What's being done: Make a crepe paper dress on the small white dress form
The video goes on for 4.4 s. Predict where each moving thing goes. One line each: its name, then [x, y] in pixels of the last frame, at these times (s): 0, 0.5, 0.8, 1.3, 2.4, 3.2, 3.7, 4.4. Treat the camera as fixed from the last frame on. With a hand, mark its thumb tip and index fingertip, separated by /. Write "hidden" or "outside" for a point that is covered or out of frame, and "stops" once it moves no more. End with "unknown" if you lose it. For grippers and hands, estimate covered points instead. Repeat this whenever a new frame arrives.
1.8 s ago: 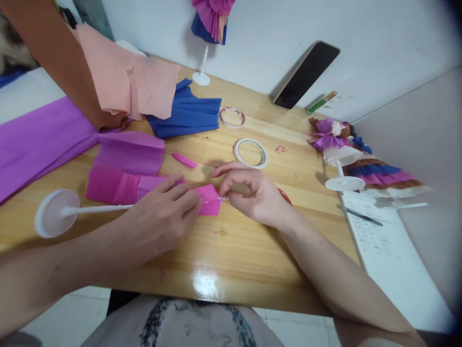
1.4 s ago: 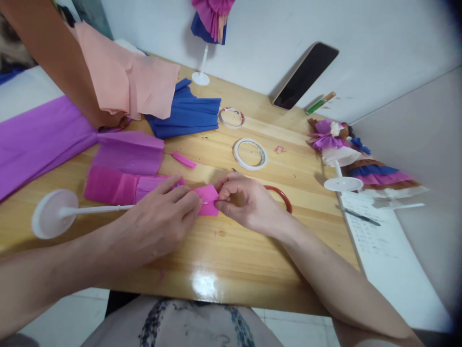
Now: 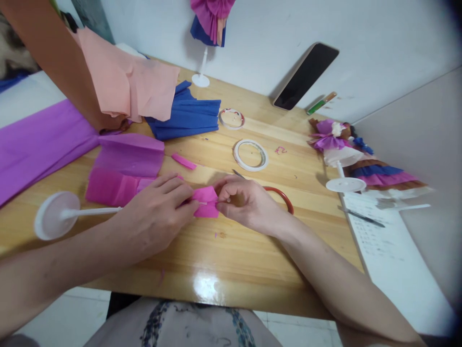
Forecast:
white dress form with pink and purple dress: [147, 193] [148, 191] [171, 213] [175, 206] [221, 209] [238, 120] [249, 119] [237, 123]
left hand: [192, 210]/[191, 213] [192, 209]/[196, 210] [186, 199]/[191, 194] [181, 205]/[192, 188] [223, 160]/[255, 153] [255, 105]/[251, 99] [254, 104]/[249, 114] [229, 96]/[242, 89]
right hand: [217, 204]/[223, 214] [217, 204]/[225, 214] [215, 203]/[222, 214] [222, 195]/[224, 199] [239, 201]/[221, 173] [237, 131]/[230, 105] [254, 110]/[254, 107] [213, 146]/[215, 136]

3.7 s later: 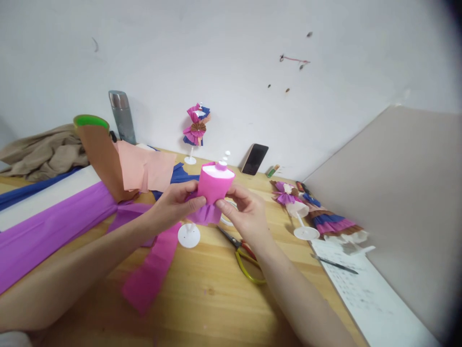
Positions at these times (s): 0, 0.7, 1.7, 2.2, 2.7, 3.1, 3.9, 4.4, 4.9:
white dress form with pink and purple dress: [208, 207] [209, 204] [213, 203] [190, 227] [205, 234] [207, 237] [210, 240] stops
narrow pink crepe paper scrap: [181, 221] [181, 221] [181, 221] [181, 221] [181, 221] [181, 221] [196, 215] [216, 213] [237, 201]
left hand: [211, 200]/[213, 199] [203, 194]/[210, 186] [170, 198]/[168, 203] [161, 214]/[161, 221] [156, 213]/[158, 219] [162, 208]/[158, 210] [197, 210]/[192, 213] [208, 211]/[210, 204] [150, 208]/[151, 210]
right hand: [214, 199]/[215, 196] [198, 214]/[200, 207] [201, 219]/[204, 216] [187, 240]/[183, 237] [197, 246]/[197, 246] [202, 252]/[210, 255] [212, 234]/[213, 228] [223, 214]/[221, 215] [243, 204]/[240, 201]

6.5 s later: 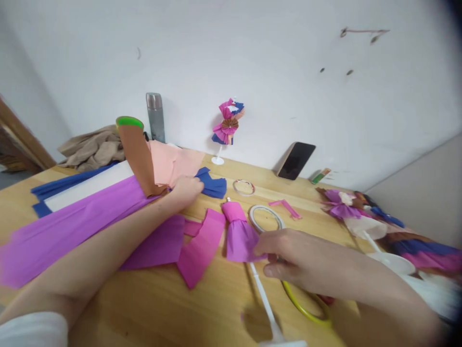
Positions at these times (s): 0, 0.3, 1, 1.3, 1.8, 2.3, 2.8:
blue crepe paper sheet: [209, 184] [191, 155] [226, 178] [229, 190] [229, 181] [228, 171] [228, 174]
left hand: [201, 192]/[201, 191] [186, 157]/[189, 157] [221, 180]/[232, 171] [217, 166]/[221, 161] [205, 165]/[209, 156] [197, 154]/[194, 145] [198, 157]/[195, 145]

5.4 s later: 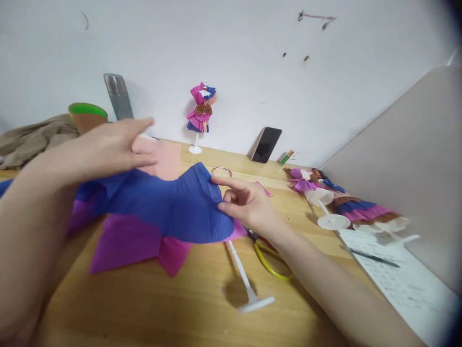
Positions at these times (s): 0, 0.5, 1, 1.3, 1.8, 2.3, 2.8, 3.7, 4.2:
blue crepe paper sheet: [170, 202] [166, 203] [169, 199] [173, 193] [172, 195] [171, 198] stops
right hand: [217, 207]/[208, 181] [217, 205]/[211, 190] [222, 190]/[232, 193] [230, 178]/[236, 182] [234, 180]/[237, 177] [239, 180]/[235, 181] [228, 185]/[232, 177] [226, 185]/[227, 190] [223, 186]/[226, 192]

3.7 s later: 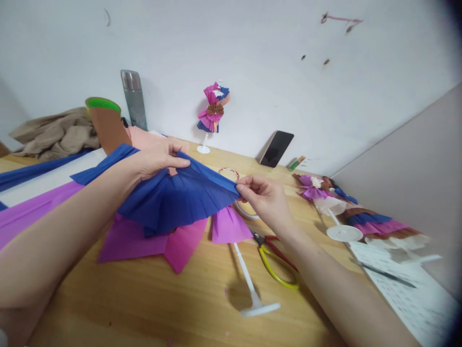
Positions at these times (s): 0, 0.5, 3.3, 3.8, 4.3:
blue crepe paper sheet: [179, 198] [178, 196] [171, 190] [171, 190] [173, 195]
left hand: [193, 168]/[187, 163] [195, 164]/[195, 157] [186, 150]/[183, 146] [186, 150]/[183, 146] [191, 155]/[188, 151]

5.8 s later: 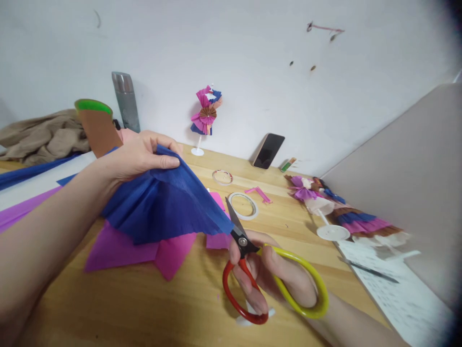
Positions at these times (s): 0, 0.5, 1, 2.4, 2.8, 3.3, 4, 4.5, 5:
blue crepe paper sheet: [165, 204] [164, 204] [163, 204] [163, 210] [162, 210] [162, 211] stops
red and yellow handled scissors: [256, 260] [258, 262] [256, 263] [258, 265] [257, 267] stops
left hand: [183, 164]/[178, 165] [181, 165]/[175, 164] [181, 166]/[173, 165] [186, 183]/[179, 178] [186, 183]/[180, 178] [185, 183]/[180, 178] [188, 185]/[187, 183] [192, 183]/[189, 182] [191, 181]/[189, 181]
right hand: [261, 244]/[228, 261] [262, 254]/[231, 266] [251, 262]/[231, 268] [260, 260]/[233, 268] [252, 262]/[234, 272] [251, 267]/[233, 274] [268, 278]/[232, 272] [254, 269]/[235, 275] [242, 277]/[238, 272]

